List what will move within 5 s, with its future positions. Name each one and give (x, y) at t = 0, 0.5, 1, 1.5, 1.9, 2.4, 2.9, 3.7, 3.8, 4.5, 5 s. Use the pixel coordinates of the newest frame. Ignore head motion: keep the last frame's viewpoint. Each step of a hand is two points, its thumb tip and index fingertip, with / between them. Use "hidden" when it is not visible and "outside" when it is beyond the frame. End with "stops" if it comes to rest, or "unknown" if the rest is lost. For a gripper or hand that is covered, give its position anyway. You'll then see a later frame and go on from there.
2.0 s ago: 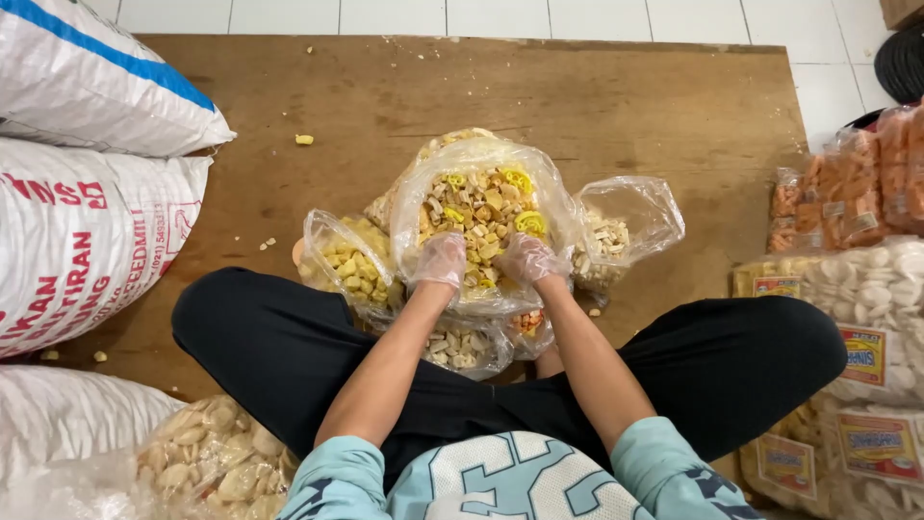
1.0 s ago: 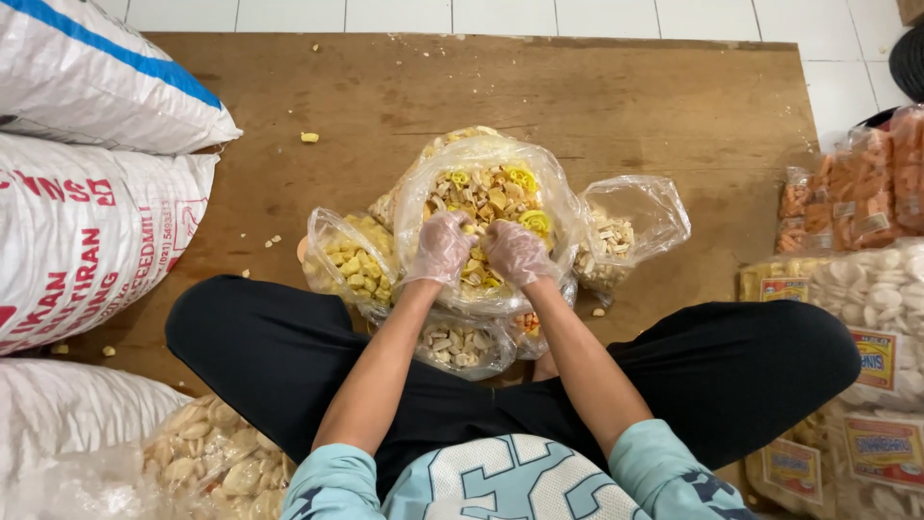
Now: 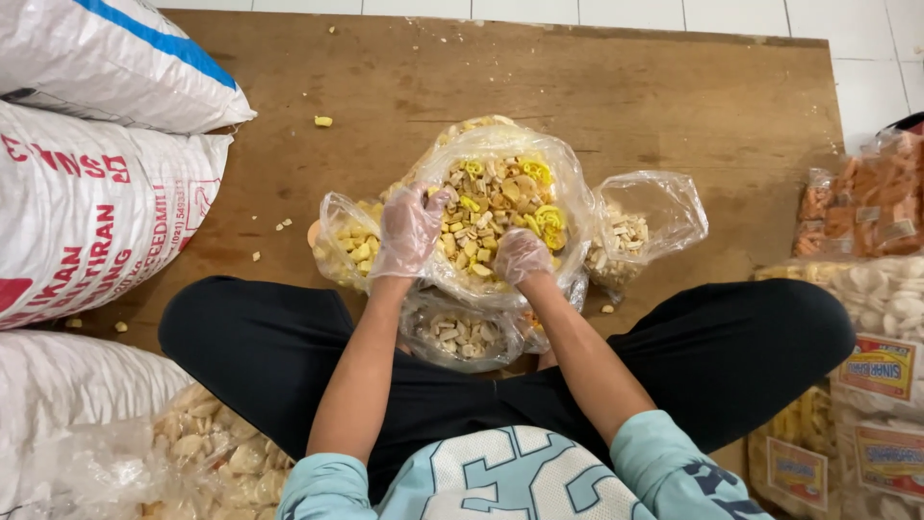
yellow cracker pieces: hidden hidden hidden hidden (469, 212) (483, 212) (480, 205) (436, 207) (403, 224) (357, 232) hidden
left hand: (445, 194)/(434, 198) (489, 232)/(482, 253) (486, 219)/(482, 233) (489, 226)/(481, 229) (476, 208)/(467, 210) (486, 207)/(480, 210) (485, 211)/(483, 198) (444, 222)/(436, 211) (409, 231)/(402, 222) (359, 244)/(348, 233) (483, 243)/(482, 234)
right hand: (503, 260)/(509, 256) (490, 224)/(509, 246) (494, 200)/(514, 233) (487, 223)/(493, 223) (487, 224)/(487, 214) (473, 233)/(477, 213) (481, 216)/(477, 203) (437, 213)/(437, 194) (397, 234)/(401, 211) (384, 241)/(369, 217) (511, 227)/(508, 226)

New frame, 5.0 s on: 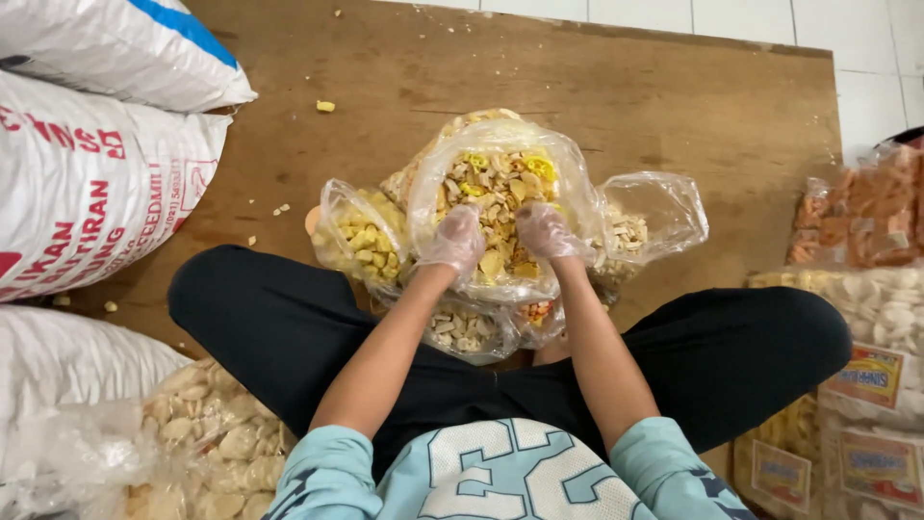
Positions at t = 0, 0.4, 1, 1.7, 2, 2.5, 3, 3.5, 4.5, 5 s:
yellow cracker pieces: hidden hidden hidden hidden hidden hidden (488, 201) (484, 192) (368, 223) hidden
left hand: (484, 237)/(482, 228) (476, 247)/(480, 235) (484, 241)/(471, 238) (470, 227)/(466, 230) (475, 208)/(471, 207) (476, 207)/(475, 205) (475, 195)/(474, 191) (484, 198)/(480, 192) (354, 222)/(351, 230) (342, 213)/(318, 219)
right hand: (512, 222)/(509, 220) (509, 246)/(514, 247) (494, 258)/(505, 259) (494, 235)/(501, 233) (505, 210)/(511, 212) (491, 215)/(499, 213) (501, 199)/(501, 197) (498, 196)/(499, 190) (367, 238)/(374, 214) (370, 234)/(372, 213)

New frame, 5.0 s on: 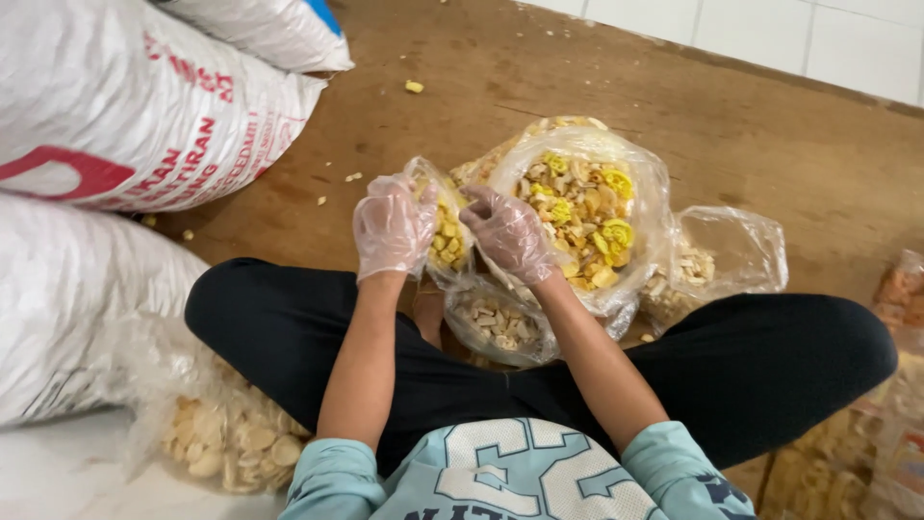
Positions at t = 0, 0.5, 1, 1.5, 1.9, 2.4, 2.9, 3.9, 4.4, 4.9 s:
left hand: (433, 188)/(410, 190) (539, 201)/(534, 194) (534, 208)/(531, 212) (538, 219)/(535, 223) (550, 217)/(552, 213) (543, 219)/(553, 219) (557, 215)/(557, 211) (610, 275)/(608, 272) (624, 320)/(626, 315) (619, 283)/(619, 280)
right hand: (456, 213)/(460, 194) (603, 183)/(605, 177) (563, 242)/(567, 240) (560, 240)/(568, 239) (586, 219)/(589, 219) (609, 227)/(608, 246) (561, 226)/(561, 224) (607, 264)/(615, 258) (654, 294)/(658, 309) (652, 292)/(652, 289)

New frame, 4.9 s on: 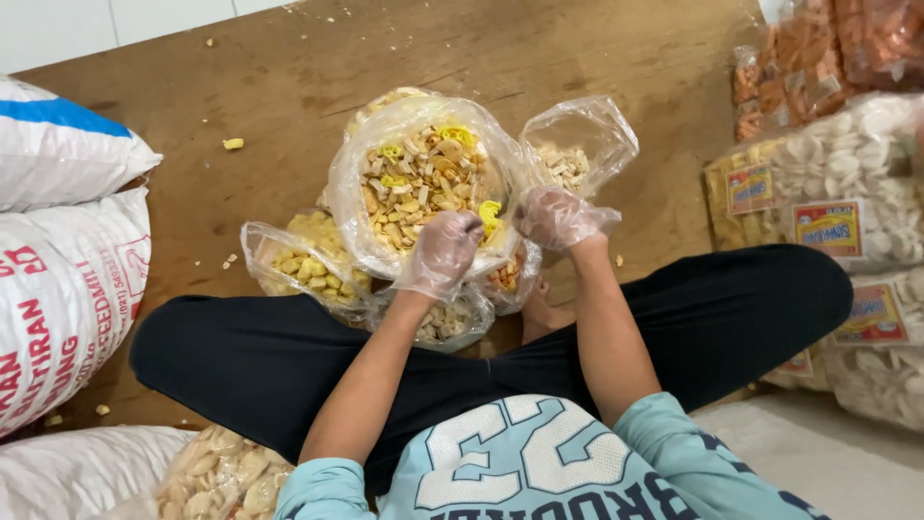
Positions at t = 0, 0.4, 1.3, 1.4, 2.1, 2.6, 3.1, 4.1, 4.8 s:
handful of mixed crackers: hidden hidden (444, 231) (445, 231) (419, 184) (427, 188) (426, 195) (421, 183) (406, 186)
left hand: (485, 235)/(485, 232) (429, 213)/(403, 191) (438, 211)/(415, 213) (440, 211)/(418, 213) (360, 183)/(379, 186) (399, 184)/(376, 167) (397, 184)/(361, 182) (370, 177)/(380, 183) (326, 158)/(360, 198)
right hand: (521, 223)/(524, 219) (465, 219)/(469, 214) (443, 206)/(458, 228) (454, 201)/(460, 232) (481, 168)/(438, 185) (446, 159)/(452, 163) (433, 161)/(447, 178) (484, 161)/(453, 172) (456, 149)/(418, 162)

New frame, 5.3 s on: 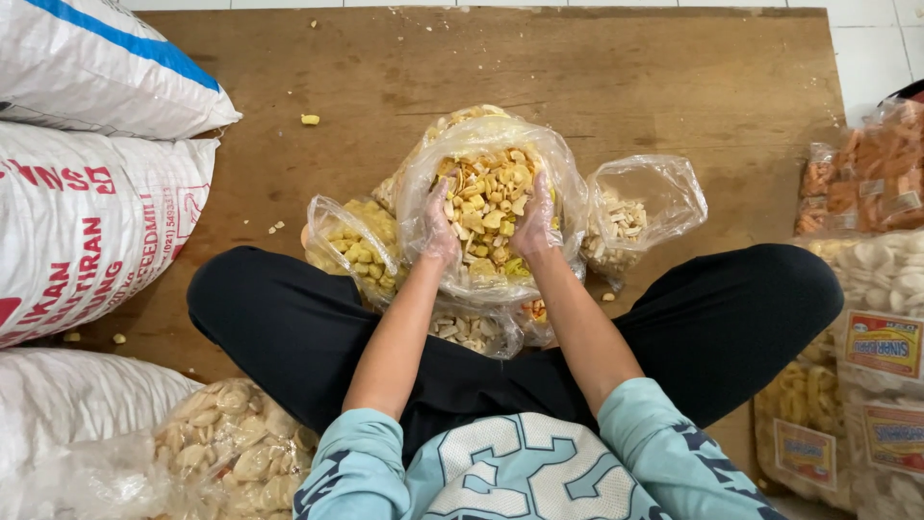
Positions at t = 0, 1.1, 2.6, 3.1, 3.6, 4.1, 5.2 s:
white cracker piece: hidden hidden hidden (473, 191) (472, 176) (461, 170) (491, 173)
left hand: (437, 173)/(445, 185) (463, 199)/(457, 164) (448, 177)/(449, 170) (441, 166)/(455, 163) (478, 179)/(475, 169) (467, 168)/(464, 163) (494, 187)/(491, 190)
right hand: (549, 194)/(514, 198) (550, 188)/(507, 183) (495, 172)/(494, 163) (487, 165)/(480, 166) (475, 181)/(478, 175) (488, 176)/(482, 167) (510, 182)/(511, 173)

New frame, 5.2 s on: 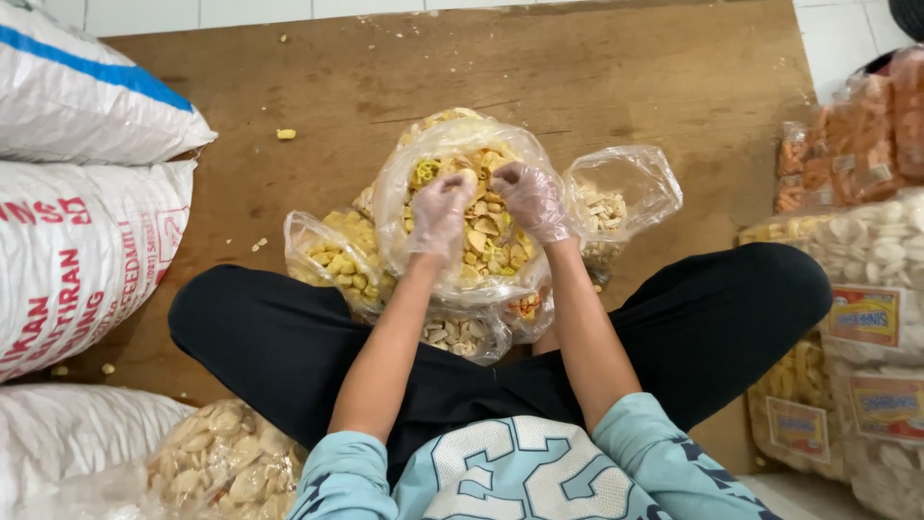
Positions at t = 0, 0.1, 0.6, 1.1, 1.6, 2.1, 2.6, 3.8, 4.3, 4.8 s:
white cracker piece: (466, 178) (468, 177) (615, 154) hidden hidden hidden hidden hidden hidden hidden
left hand: (471, 191)/(468, 194) (482, 187)/(475, 186) (623, 165)/(618, 172) (626, 176)/(622, 174) (509, 167)/(507, 167) (459, 226)/(464, 219) (455, 228)/(453, 227) (454, 213)/(458, 202) (459, 184)/(460, 187) (467, 181)/(472, 177)
right hand: (486, 185)/(487, 176) (495, 185)/(497, 178) (617, 157)/(622, 151) (659, 160)/(666, 154) (549, 178)/(546, 176) (498, 196)/(505, 176) (481, 199)/(488, 197) (448, 232)/(454, 218) (463, 216)/(464, 207) (483, 191)/(484, 180)

